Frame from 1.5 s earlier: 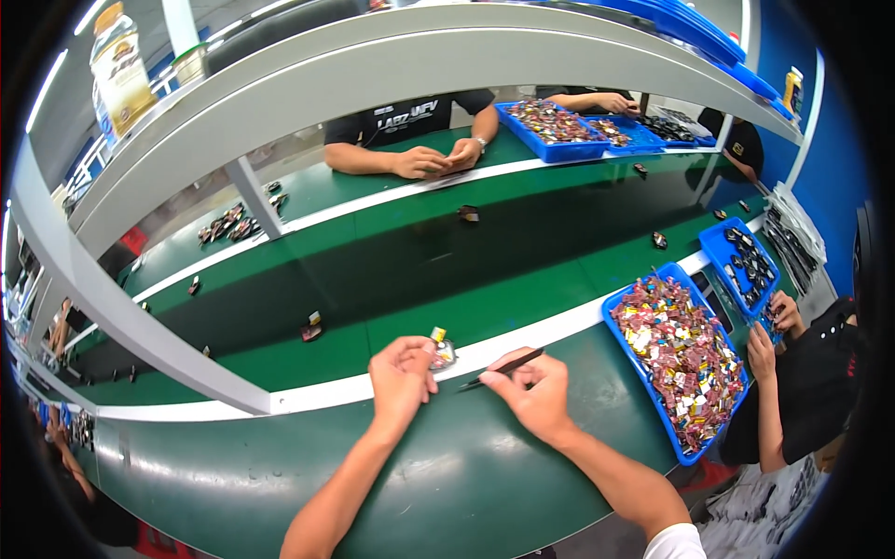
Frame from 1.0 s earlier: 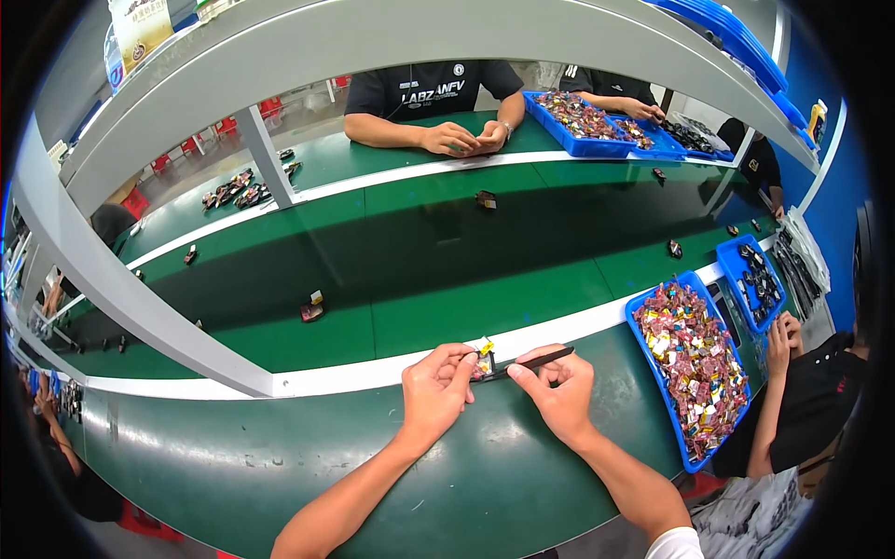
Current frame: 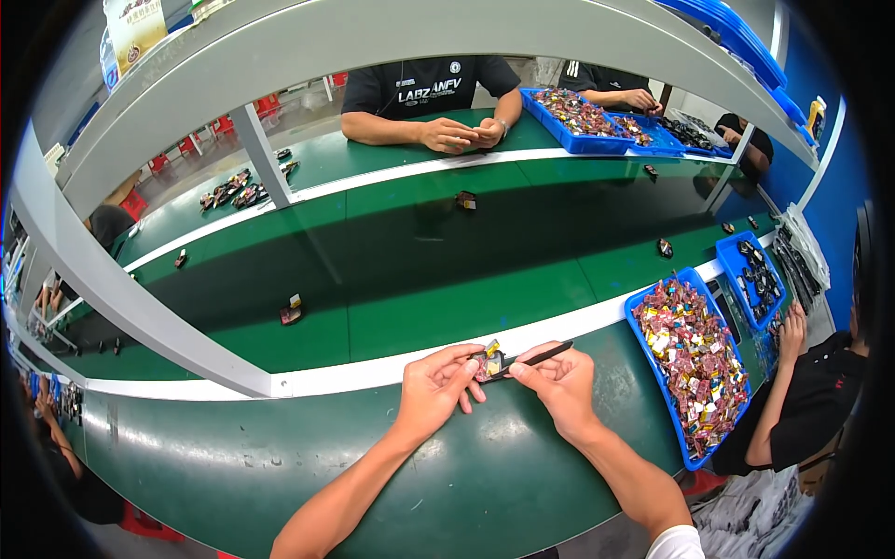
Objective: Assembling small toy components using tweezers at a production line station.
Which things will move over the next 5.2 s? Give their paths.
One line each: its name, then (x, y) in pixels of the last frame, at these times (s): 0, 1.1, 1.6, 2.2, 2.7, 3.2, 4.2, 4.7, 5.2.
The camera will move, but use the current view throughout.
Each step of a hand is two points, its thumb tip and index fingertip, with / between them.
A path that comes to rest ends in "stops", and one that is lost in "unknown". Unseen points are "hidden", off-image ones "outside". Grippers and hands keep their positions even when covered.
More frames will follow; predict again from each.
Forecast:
black tweezers: (533, 361) (529, 370) (527, 370) (522, 380) (509, 391) (502, 395) (491, 396) (510, 374) (561, 349)
small black toy component with circuit board and battery: (488, 362) (487, 366) (487, 370) (482, 365) (476, 371) (476, 373) (320, 313) stops
left hand: (475, 361)/(483, 348) (472, 364)/(482, 352) (474, 366)/(484, 356) (470, 362)/(479, 355) (480, 373)/(477, 362) (477, 374)/(474, 365) (423, 334)/(421, 335) (466, 363)/(454, 372) (488, 364)/(481, 358)
right hand: (515, 367)/(519, 358) (510, 375)/(516, 370) (508, 375)/(514, 369) (502, 384)/(509, 378) (493, 393)/(495, 393) (490, 396)/(491, 394) (477, 394)/(484, 387) (501, 376)/(506, 370) (544, 355)/(549, 347)

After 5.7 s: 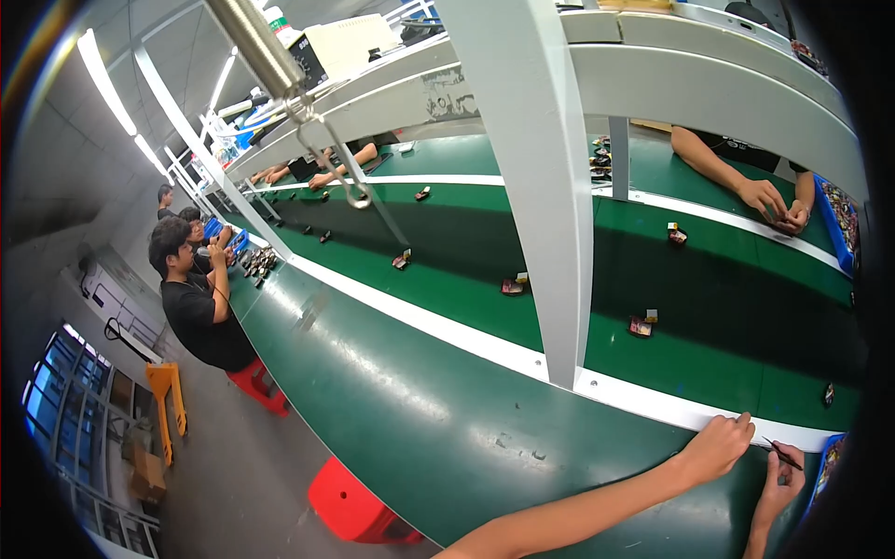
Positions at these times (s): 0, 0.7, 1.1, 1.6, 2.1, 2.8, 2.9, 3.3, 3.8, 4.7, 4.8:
right hand: (776, 455)/(781, 447) (776, 458)/(780, 451) (770, 463)/(775, 455) (772, 460)/(776, 453) (770, 462)/(776, 454) (771, 457)/(776, 449) (771, 456)/(777, 449) (772, 453)/(776, 452) (772, 451)/(778, 448) (759, 449)/(764, 448) (757, 452)/(762, 450)

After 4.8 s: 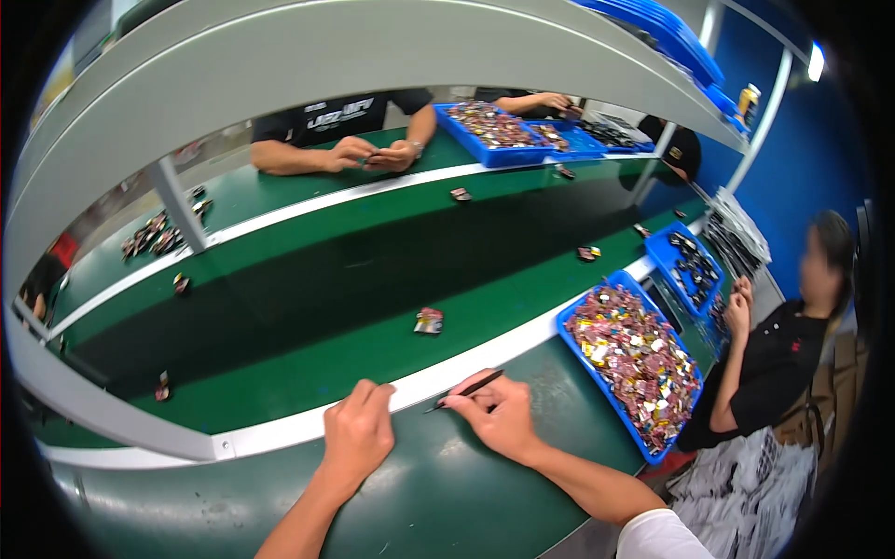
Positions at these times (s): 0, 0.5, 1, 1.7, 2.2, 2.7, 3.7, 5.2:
black tweezers: (467, 390) (462, 377) (464, 369) (465, 370) (480, 359) (490, 386) (471, 392) (476, 397)
small black toy component with circuit board and battery: (429, 321) (429, 321) (429, 321) (390, 342) (412, 398) (428, 410) (419, 404) (426, 413)
left hand: (382, 402)/(392, 395) (364, 391)/(368, 385) (376, 329)/(378, 313) (388, 328)/(386, 319) (387, 384)/(388, 385) (419, 402)/(420, 400) (411, 400)/(410, 396) (414, 401)/(423, 397)
right hand: (450, 398)/(456, 391) (445, 381)/(451, 376) (447, 373)/(451, 366) (449, 374)/(455, 369) (465, 365)/(469, 357) (468, 398)/(473, 387) (453, 404)/(457, 392) (455, 407)/(458, 397)

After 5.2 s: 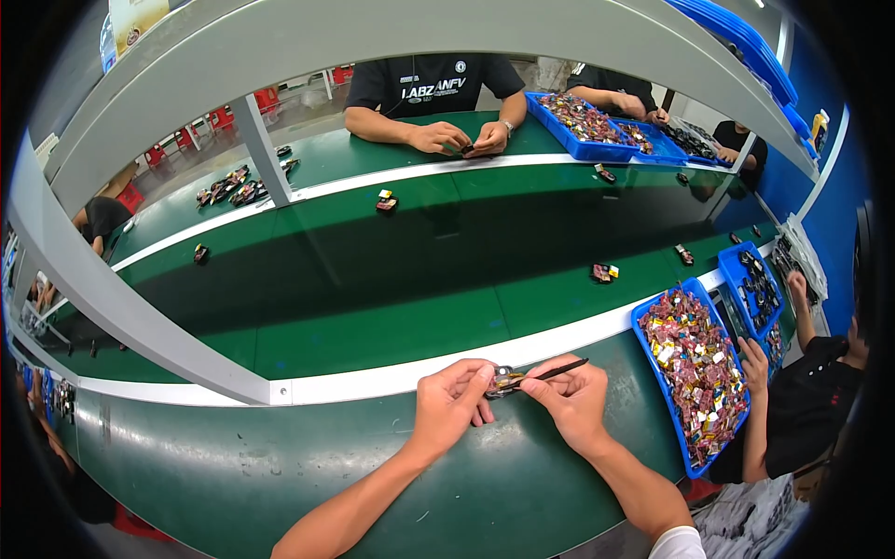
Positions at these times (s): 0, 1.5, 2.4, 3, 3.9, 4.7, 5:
black tweezers: (548, 375) (534, 389) (530, 399) (510, 406) (494, 403) (485, 403) (516, 396)
small black toy component with circuit board and battery: (502, 382) (497, 378) (498, 377) (486, 377) (478, 375) (468, 376) (472, 357)
left hand: (488, 371)/(496, 369) (480, 369)/(487, 365) (488, 375)/(490, 365) (481, 377)/(479, 365) (467, 371)/(468, 365) (461, 373)/(462, 366) (460, 352)/(462, 344)
right hand: (526, 381)/(531, 372) (517, 393)/(526, 399) (516, 395)/(517, 393) (506, 403)/(506, 399) (496, 398)/(496, 396) (490, 399)/(491, 397) (505, 393)/(508, 391)

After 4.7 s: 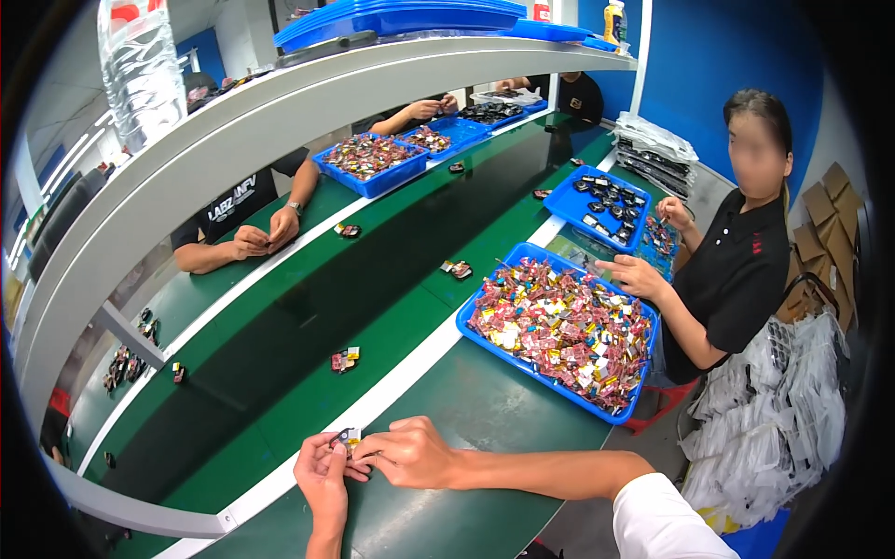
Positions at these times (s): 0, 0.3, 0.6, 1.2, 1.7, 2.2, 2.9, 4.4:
black tweezers: (366, 460) (386, 444) (382, 440) (390, 423) (393, 417) (407, 411) (407, 414) (410, 405)
small black toy component with circuit board and battery: (347, 443) (315, 444) (232, 420) (138, 474) stops
small black toy component with circuit board and battery: (344, 359) (344, 359) (344, 359) (344, 359) (307, 412) (314, 449) stops
left hand: (341, 442)/(341, 436) (333, 426)/(333, 418) (245, 412)/(246, 407) (325, 366)/(324, 364) (334, 392)/(328, 394) (360, 425)/(360, 420) stops
right hand: (372, 454)/(367, 453) (377, 445)/(374, 444) (373, 444)/(372, 441) (378, 431)/(376, 423) (385, 426)/(389, 422) (393, 423)/(394, 416) stops

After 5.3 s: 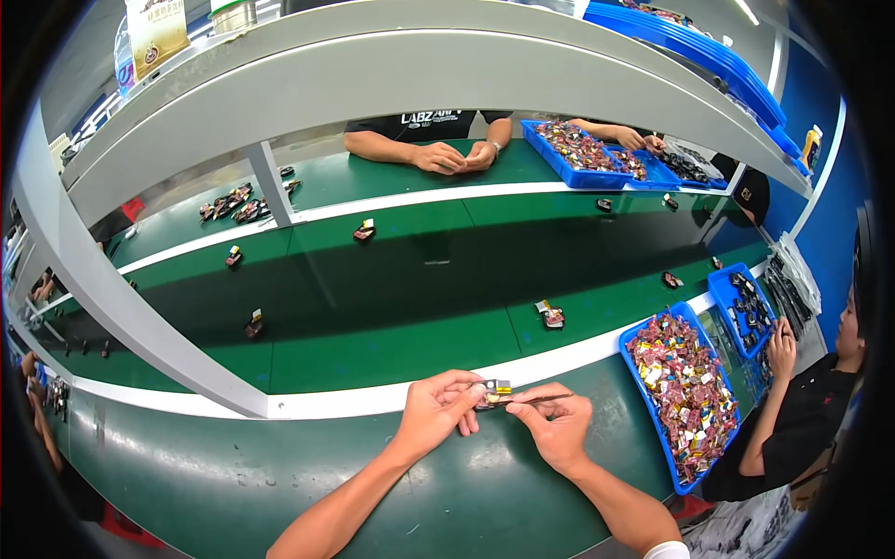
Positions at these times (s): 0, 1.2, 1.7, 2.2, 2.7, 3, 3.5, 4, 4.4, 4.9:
black tweezers: (531, 400) (530, 402) (530, 404) (530, 405) (525, 412) (522, 416) (522, 415) (528, 409) stops
right hand: (511, 404)/(517, 397) (509, 406)/(515, 399) (510, 408)/(515, 407) (509, 408)/(514, 401) (507, 411)/(512, 408) (504, 414)/(509, 413) (505, 415)/(509, 415) (509, 409)/(515, 405) stops

